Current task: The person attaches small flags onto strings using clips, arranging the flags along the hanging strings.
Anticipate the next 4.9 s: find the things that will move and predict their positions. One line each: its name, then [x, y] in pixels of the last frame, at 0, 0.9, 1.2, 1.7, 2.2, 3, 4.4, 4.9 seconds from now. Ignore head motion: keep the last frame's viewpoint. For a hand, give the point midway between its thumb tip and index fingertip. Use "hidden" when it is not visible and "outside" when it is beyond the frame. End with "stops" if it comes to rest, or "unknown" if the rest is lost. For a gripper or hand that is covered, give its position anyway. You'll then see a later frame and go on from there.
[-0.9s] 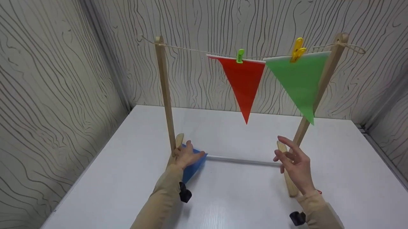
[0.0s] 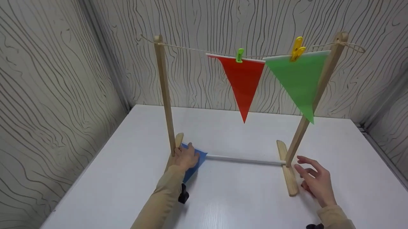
red clothespin: hidden [310, 189] [310, 189] [310, 189] [310, 189] [310, 187] [310, 183] [307, 177]
right hand: [302, 166] [317, 186] [315, 190] [317, 194] [318, 196] [318, 194] [318, 191] [315, 185]

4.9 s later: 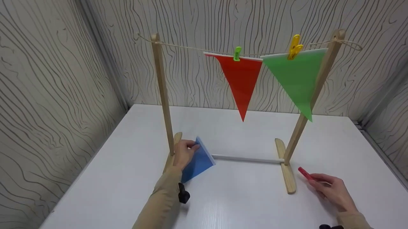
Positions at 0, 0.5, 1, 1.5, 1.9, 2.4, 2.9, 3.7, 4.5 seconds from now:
blue triangular flag: [198, 162] [199, 157] [203, 151] [203, 146] [204, 139] [203, 132] [202, 124] [197, 107] [190, 90]
red clothespin: [305, 174] [301, 166] [293, 158] [281, 149] [275, 142] [270, 131] [260, 120] [245, 95] [226, 73]
left hand: [204, 150] [205, 147] [204, 143] [201, 136] [199, 131] [195, 122] [192, 114] [185, 98] [177, 80]
right hand: [313, 183] [306, 175] [302, 165] [292, 156] [286, 148] [282, 138] [272, 126] [259, 100] [239, 76]

